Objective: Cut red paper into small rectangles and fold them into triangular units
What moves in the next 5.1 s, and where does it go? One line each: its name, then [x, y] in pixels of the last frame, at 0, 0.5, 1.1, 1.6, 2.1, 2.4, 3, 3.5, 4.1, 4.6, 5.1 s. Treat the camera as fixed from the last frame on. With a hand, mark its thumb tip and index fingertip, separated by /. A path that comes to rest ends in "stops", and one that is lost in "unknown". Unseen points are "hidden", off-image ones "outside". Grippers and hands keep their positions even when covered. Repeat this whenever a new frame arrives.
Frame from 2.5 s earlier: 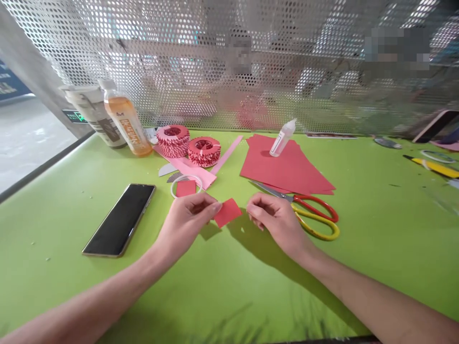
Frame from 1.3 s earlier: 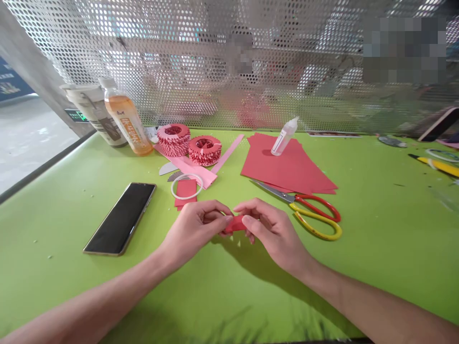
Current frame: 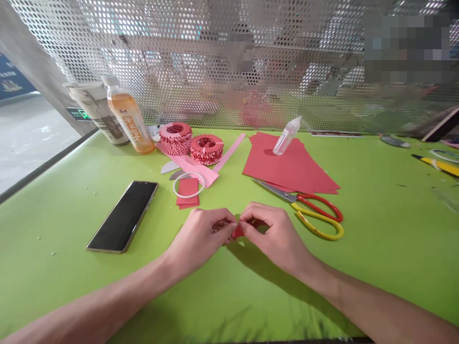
small red paper piece: [237, 231] [237, 228] [239, 215] [240, 231] [238, 218] [236, 222] [237, 223] [239, 220] [243, 228] [237, 219] [236, 225]
right hand: [239, 224]/[242, 234] [238, 221]/[243, 233] [238, 213]/[246, 222] [236, 225]/[243, 237] [231, 213]/[240, 226] [232, 218]/[244, 220] [227, 234]/[235, 224] [233, 222]/[235, 209] [228, 231]/[240, 208] [240, 216]/[242, 216] [232, 225]/[237, 226]

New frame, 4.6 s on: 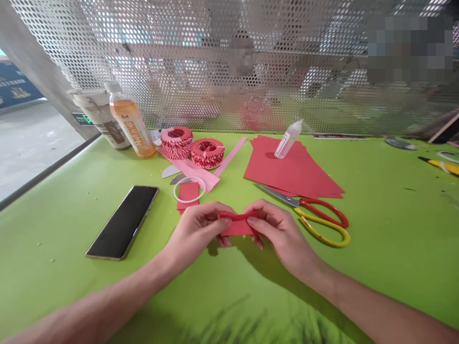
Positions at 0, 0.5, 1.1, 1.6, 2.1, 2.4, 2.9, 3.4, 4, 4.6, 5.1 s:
small red paper piece: [238, 226] [238, 232] [241, 230] [246, 216] [238, 255] [241, 222] [238, 230] [236, 232] [231, 235] [239, 241] [236, 243]
left hand: [230, 223]/[235, 222] [237, 234]/[239, 240] [232, 226]/[236, 235] [232, 219]/[235, 227] [235, 229]/[244, 229] [239, 232]/[242, 231] [233, 229]/[237, 239] [230, 230]/[236, 239] [235, 224]/[237, 239] [236, 230]/[237, 243] [233, 236]/[237, 247]
right hand: [241, 222]/[244, 222] [233, 232]/[239, 232] [243, 222]/[252, 236] [255, 207]/[260, 226] [233, 252]/[239, 219] [237, 223]/[241, 213] [237, 225]/[247, 233] [241, 225]/[247, 235] [237, 238]/[238, 249] [233, 238]/[243, 252] [233, 243]/[246, 254]

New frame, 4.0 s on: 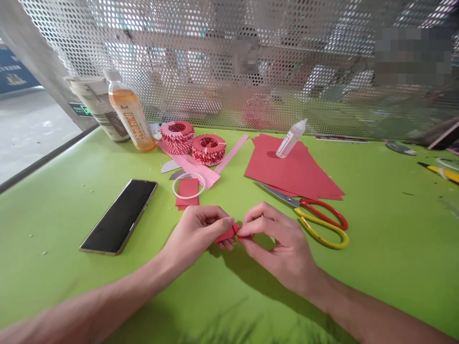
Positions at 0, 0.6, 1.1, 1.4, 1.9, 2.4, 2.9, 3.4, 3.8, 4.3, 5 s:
small red paper piece: [230, 233] [238, 239] [236, 240] [235, 242] [235, 243] [239, 248] [237, 232] [236, 224] [239, 236] [245, 241] [243, 243]
left hand: [235, 222]/[236, 236] [236, 228]/[236, 241] [232, 233]/[236, 245] [232, 232]/[237, 245] [231, 235]/[233, 244] [236, 238]/[237, 253] [229, 225]/[231, 236] [238, 228]/[236, 224] [235, 236]/[237, 242] [240, 236]/[247, 241] [243, 234]/[242, 236]
right hand: [236, 236]/[237, 247] [232, 236]/[242, 251] [232, 241]/[245, 252] [233, 242]/[249, 253] [232, 244]/[246, 254] [241, 242]/[253, 254] [241, 223]/[247, 240] [241, 219]/[248, 239] [239, 237]/[246, 249] stops

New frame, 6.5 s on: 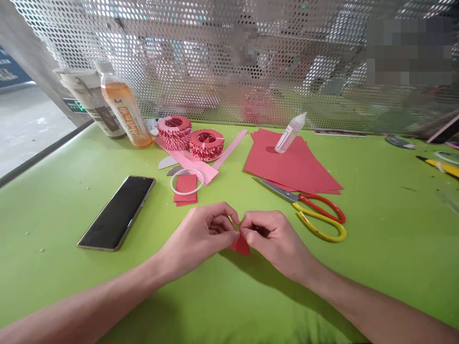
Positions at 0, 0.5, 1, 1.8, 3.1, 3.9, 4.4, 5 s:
small red paper piece: [241, 244] [241, 231] [243, 236] [235, 224] [231, 227] [230, 226] [231, 228] [230, 229]
left hand: [235, 236]/[240, 232] [221, 233]/[229, 240] [248, 250]/[242, 239] [234, 220]/[232, 216] [239, 235]/[241, 215] [231, 222]/[229, 227] [234, 222]/[231, 227] [236, 224]/[234, 230]
right hand: [241, 234]/[249, 247] [244, 224]/[252, 238] [239, 229]/[244, 245] [226, 221]/[244, 233] [229, 228]/[246, 242] [227, 233]/[234, 238] [224, 233]/[230, 234] [225, 235]/[235, 238]

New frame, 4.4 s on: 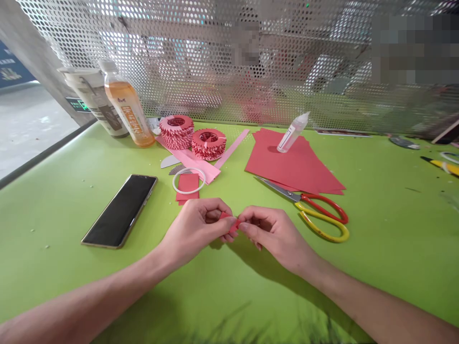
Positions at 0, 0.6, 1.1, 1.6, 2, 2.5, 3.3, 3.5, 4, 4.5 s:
small red paper piece: [233, 226] [233, 228] [234, 228] [233, 228] [231, 227] [234, 225] [239, 228] [241, 227] [251, 222] [249, 224]
left hand: [236, 221]/[233, 226] [238, 223]/[236, 228] [241, 223]/[239, 229] [237, 219]/[237, 226] [235, 222]/[235, 226] [241, 232]/[241, 234] [237, 224]/[239, 210] [236, 224]/[242, 215] [242, 234]/[249, 234] [242, 232]/[249, 216]
right hand: [226, 232]/[232, 233] [227, 233]/[237, 237] [238, 223]/[244, 233] [241, 222]/[242, 235] [234, 224]/[240, 232] [233, 226]/[246, 225] [231, 223]/[256, 244] [229, 227]/[254, 245] [239, 220]/[260, 242] [243, 220]/[267, 241]

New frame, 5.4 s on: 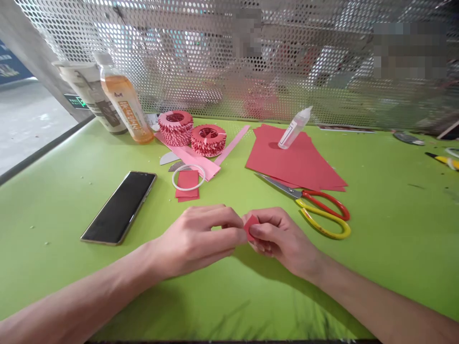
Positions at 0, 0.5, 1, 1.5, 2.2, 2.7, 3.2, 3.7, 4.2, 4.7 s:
small red paper piece: [251, 226] [245, 217] [244, 224] [241, 227] [239, 222] [243, 224] [248, 227] hidden hidden hidden
left hand: [236, 237]/[258, 255] [236, 220]/[239, 227] [237, 224]/[233, 221] [243, 228]/[242, 224] [234, 227]/[239, 223] [247, 241]/[235, 254] [247, 232]/[234, 247] [207, 124]/[207, 123] [196, 203]/[193, 196] [187, 186]/[191, 187]
right hand: [239, 231]/[256, 246] [232, 218]/[252, 239] [230, 232]/[243, 239] [230, 232]/[249, 225] [228, 225]/[240, 228] [234, 235]/[257, 248] [248, 224]/[253, 246] [273, 187]/[264, 219] [256, 197]/[259, 222] [254, 195]/[258, 224]

